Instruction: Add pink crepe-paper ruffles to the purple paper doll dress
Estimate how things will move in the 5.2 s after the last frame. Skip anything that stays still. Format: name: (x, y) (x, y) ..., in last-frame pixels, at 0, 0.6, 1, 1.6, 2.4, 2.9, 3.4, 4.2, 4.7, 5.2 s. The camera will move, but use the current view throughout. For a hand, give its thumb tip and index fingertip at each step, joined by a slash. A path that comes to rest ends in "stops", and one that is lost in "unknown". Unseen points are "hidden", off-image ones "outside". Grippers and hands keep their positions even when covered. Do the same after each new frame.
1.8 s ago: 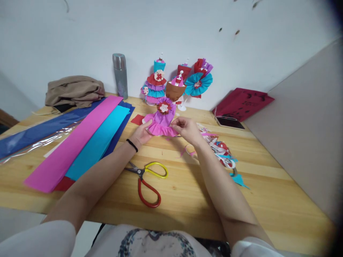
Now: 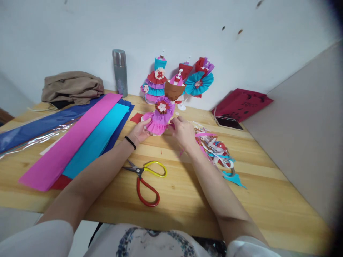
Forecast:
left hand: (152, 119)/(154, 115) (152, 119)/(155, 114) (156, 125)/(158, 116) (154, 125)/(157, 119) (150, 118)/(151, 118) (150, 118)/(152, 118) (151, 118)/(154, 116) (156, 125)/(158, 117) (153, 120)/(155, 116) (152, 121)/(151, 122)
right hand: (170, 125)/(170, 124) (170, 123)/(171, 123) (172, 122)/(172, 123) (172, 122)/(172, 121) (171, 126)/(171, 126) (174, 123)/(173, 124) (172, 119)/(172, 121) (174, 119)/(173, 120) (175, 123)/(174, 124) (166, 133)/(165, 136)

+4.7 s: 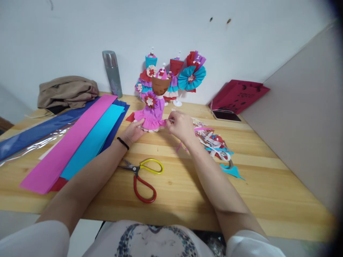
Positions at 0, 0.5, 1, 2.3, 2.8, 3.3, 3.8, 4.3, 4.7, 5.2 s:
left hand: (147, 119)/(149, 115) (146, 119)/(145, 120) (145, 119)/(145, 120) (145, 117)/(150, 114) (153, 133)/(154, 117) (143, 115)/(147, 108) (150, 131)/(152, 115) (148, 118)/(150, 108) (149, 118)/(148, 107) (146, 116)/(148, 108)
right hand: (169, 120)/(168, 121) (159, 131)/(159, 133) (167, 124)/(165, 125) (162, 117)/(163, 119) (164, 116)/(164, 119) (158, 119)/(159, 121) stops

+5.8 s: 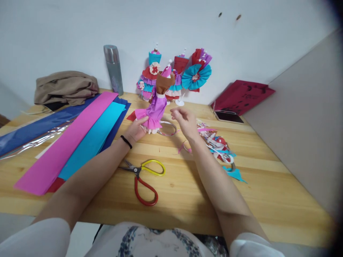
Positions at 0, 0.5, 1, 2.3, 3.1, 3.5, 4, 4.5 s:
scissors with red and yellow handles: (143, 176) (144, 180) (163, 168) (164, 147) (161, 144) (162, 143) (163, 144) (170, 145)
thin roll of double-sided tape: (167, 128) (167, 128) (158, 135) hidden (163, 141) stops
right hand: (173, 110)/(171, 116) (147, 187)/(136, 164) (165, 170)/(155, 157) (166, 137)/(157, 141) (160, 133)/(157, 138) (159, 135)/(157, 137) (162, 134)/(158, 139) (168, 138)/(166, 141)

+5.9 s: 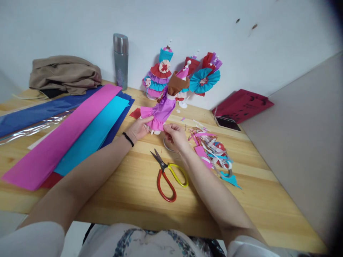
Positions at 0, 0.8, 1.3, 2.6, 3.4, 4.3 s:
left hand: (155, 117)/(154, 116) (155, 117)/(155, 116) (155, 117)/(158, 115) (150, 115)/(157, 113) (152, 114)/(156, 111) (149, 111)/(151, 110)

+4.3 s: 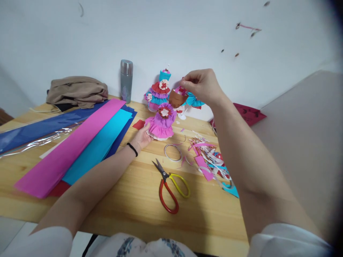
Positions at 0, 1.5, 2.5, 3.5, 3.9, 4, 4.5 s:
left hand: (151, 123)/(154, 122) (157, 127)/(158, 121) (157, 130)/(148, 118) (151, 122)/(150, 123) (150, 120)/(152, 122) (149, 120)/(152, 122) (149, 123)/(149, 122)
right hand: (180, 84)/(181, 87) (182, 76)/(181, 82) (189, 76)/(190, 83) (185, 74)/(184, 79) (182, 75)/(185, 82) (181, 75)/(185, 82) (173, 75)/(177, 84)

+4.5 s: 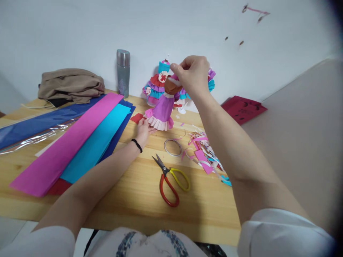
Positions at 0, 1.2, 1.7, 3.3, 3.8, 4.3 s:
purple paper doll dress with pink ruffles on a mini mannequin: (164, 107) (166, 112) (168, 104) (164, 99) (172, 100) (172, 100)
left hand: (147, 119)/(148, 117) (146, 124)/(147, 120) (149, 124)/(152, 124) (152, 126)/(154, 129) (153, 125)/(154, 129) (159, 120)/(158, 125)
right hand: (172, 65)/(177, 75) (172, 73)/(177, 79) (176, 61)/(181, 66) (176, 61)/(175, 65) (172, 69)/(173, 67) unknown

